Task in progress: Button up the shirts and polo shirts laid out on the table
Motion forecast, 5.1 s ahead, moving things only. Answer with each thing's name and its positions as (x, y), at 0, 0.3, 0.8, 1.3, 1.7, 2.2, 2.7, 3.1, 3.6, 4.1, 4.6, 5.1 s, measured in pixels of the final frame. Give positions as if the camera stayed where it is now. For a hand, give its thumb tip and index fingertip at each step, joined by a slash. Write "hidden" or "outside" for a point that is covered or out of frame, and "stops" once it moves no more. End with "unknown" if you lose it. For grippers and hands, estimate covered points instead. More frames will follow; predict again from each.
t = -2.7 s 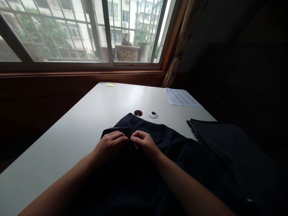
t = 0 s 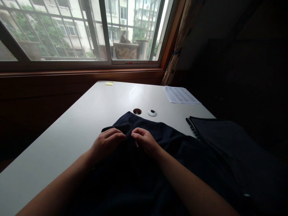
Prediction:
left hand: (122, 140)/(126, 138) (123, 140)/(130, 137) (124, 141)/(127, 138) (124, 141)/(127, 138) (125, 141)/(127, 138) (125, 141)/(127, 138) (124, 141)/(127, 138) (125, 141)/(128, 136) (125, 141)/(130, 137) (125, 142)/(130, 138) (122, 136)/(126, 134) (122, 132)/(126, 125)
right hand: (131, 134)/(132, 137) (132, 134)/(133, 136) (129, 136)/(131, 137) (129, 137)/(131, 138) (130, 136)/(132, 137) (131, 134)/(133, 135) (132, 133)/(135, 133) (133, 132)/(135, 132) (133, 131)/(133, 132) (134, 131)/(134, 131) (131, 134)/(133, 134) (126, 144)/(127, 144)

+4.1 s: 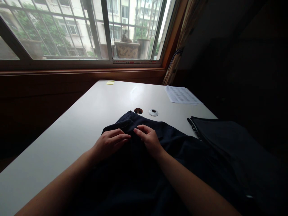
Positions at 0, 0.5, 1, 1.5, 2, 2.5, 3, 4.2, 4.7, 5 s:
left hand: (126, 142)/(131, 138) (123, 135)/(128, 133) (123, 131)/(127, 124) (118, 127)/(119, 126) (116, 126)/(117, 126) (112, 122)/(112, 124) (111, 121)/(110, 119) (127, 143)/(130, 144) (132, 148)/(134, 146) (137, 147)/(133, 146)
right hand: (135, 130)/(135, 130) (133, 133)/(135, 134) (127, 143)/(128, 143) (131, 136)/(131, 136) (134, 132)/(132, 132) (132, 135)/(132, 136) (141, 138)/(140, 138) (141, 138)/(142, 138) (139, 140)/(140, 140) (137, 141)/(138, 141)

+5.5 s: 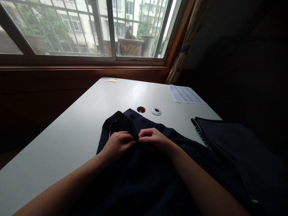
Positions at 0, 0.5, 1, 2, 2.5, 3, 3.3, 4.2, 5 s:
right hand: (139, 141)/(141, 141) (139, 141)/(142, 141) (141, 138)/(142, 137) (139, 137)/(140, 138) (140, 137)/(141, 137) (139, 137)/(143, 137) (139, 137)/(143, 137) (140, 135)/(144, 135) (140, 134)/(143, 134)

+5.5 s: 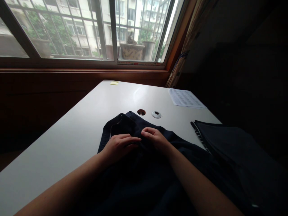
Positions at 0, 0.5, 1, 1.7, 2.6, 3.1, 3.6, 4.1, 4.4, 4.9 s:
left hand: (136, 146)/(141, 140) (137, 147)/(140, 143) (137, 147)/(139, 144) (136, 145)/(141, 141) (138, 147)/(139, 145) (137, 147)/(138, 145) (137, 146)/(138, 142) (136, 145)/(136, 143) (135, 146)/(139, 143) (135, 145)/(136, 144)

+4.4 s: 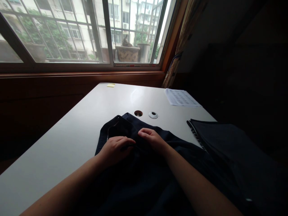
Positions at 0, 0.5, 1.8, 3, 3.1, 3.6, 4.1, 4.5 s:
dark navy trousers: (140, 169) (139, 168) (138, 181) (137, 176) stops
left hand: (132, 147)/(135, 144) (131, 146)/(133, 145) (121, 158)/(122, 162) (129, 147)/(130, 149) (129, 146)/(131, 148) (131, 143)/(132, 146) (135, 152)/(134, 147) (133, 152)/(135, 153)
right hand: (139, 133)/(140, 137) (139, 133)/(139, 137) (149, 159)/(151, 153) (137, 149)/(137, 153) (138, 149)/(138, 153) (136, 151)/(137, 150) (140, 147)/(140, 150) (141, 146)/(142, 151)

